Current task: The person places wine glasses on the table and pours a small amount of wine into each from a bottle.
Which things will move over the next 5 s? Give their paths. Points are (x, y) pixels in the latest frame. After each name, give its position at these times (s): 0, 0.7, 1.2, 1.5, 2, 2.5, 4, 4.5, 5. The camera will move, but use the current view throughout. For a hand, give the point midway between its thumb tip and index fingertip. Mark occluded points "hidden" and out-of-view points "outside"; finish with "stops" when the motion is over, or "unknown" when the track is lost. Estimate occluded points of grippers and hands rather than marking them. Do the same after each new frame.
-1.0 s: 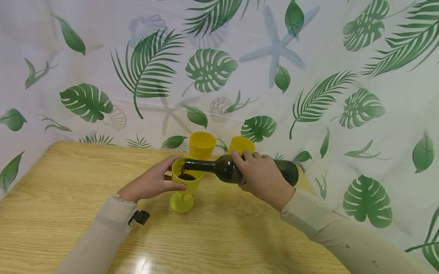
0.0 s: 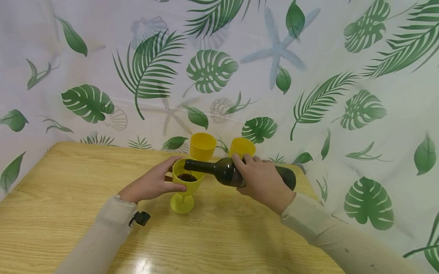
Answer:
dark green wine bottle: (242, 173) (236, 175) (231, 176) (229, 177) (228, 174) (246, 170) (266, 173) stops
right hand: (241, 173) (237, 174) (231, 174) (230, 174) (231, 173) (247, 166) (265, 167) stops

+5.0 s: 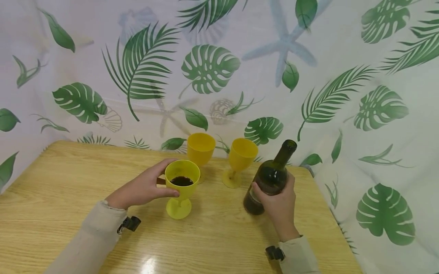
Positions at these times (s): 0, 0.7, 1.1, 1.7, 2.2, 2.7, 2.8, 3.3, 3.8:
lemon yellow plastic wine glass: (182, 186) (182, 187) (182, 187) (182, 187) (184, 186) (185, 186) (184, 184) (176, 177) (168, 169)
left hand: (192, 173) (193, 174) (193, 173) (193, 173) (195, 171) (196, 173) (196, 171) (188, 165) (180, 158)
right hand: (269, 173) (271, 172) (276, 167) stops

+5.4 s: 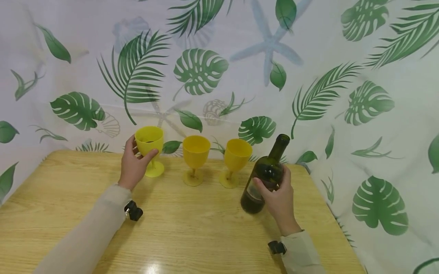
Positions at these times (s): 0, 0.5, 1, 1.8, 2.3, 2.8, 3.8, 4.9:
golden yellow plastic wine glass: (195, 158) (195, 158) (195, 158) (195, 158) (195, 158) (195, 157) (194, 164) (191, 178)
left hand: (160, 141) (159, 141) (160, 143) (182, 155) (199, 155) (200, 150) (204, 156) (200, 169)

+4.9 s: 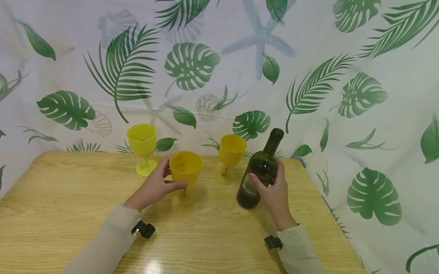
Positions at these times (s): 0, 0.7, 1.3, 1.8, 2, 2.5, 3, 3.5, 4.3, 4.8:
dark green wine bottle: (260, 170) (260, 171) (260, 171) (260, 171) (260, 171) (259, 174) (258, 179) (257, 184) (256, 187) (256, 187)
golden yellow plastic wine glass: (185, 176) (186, 189) (186, 194) stops
left hand: (194, 167) (196, 178) (195, 180) (199, 181) stops
right hand: (263, 163) (264, 163) (264, 163) (262, 165) (262, 165) (261, 168) (260, 173) (258, 177) stops

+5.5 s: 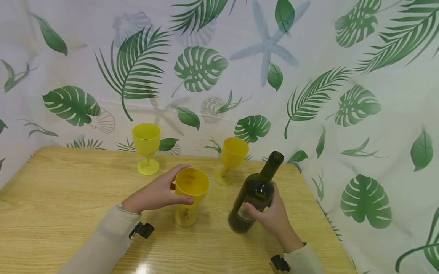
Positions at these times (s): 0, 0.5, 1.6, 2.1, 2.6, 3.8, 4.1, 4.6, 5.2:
dark green wine bottle: (255, 193) (255, 196) (255, 199) (255, 196) (256, 193) (254, 186) (253, 185) stops
right hand: (256, 187) (256, 188) (251, 189) (252, 187) (251, 186) (249, 181) stops

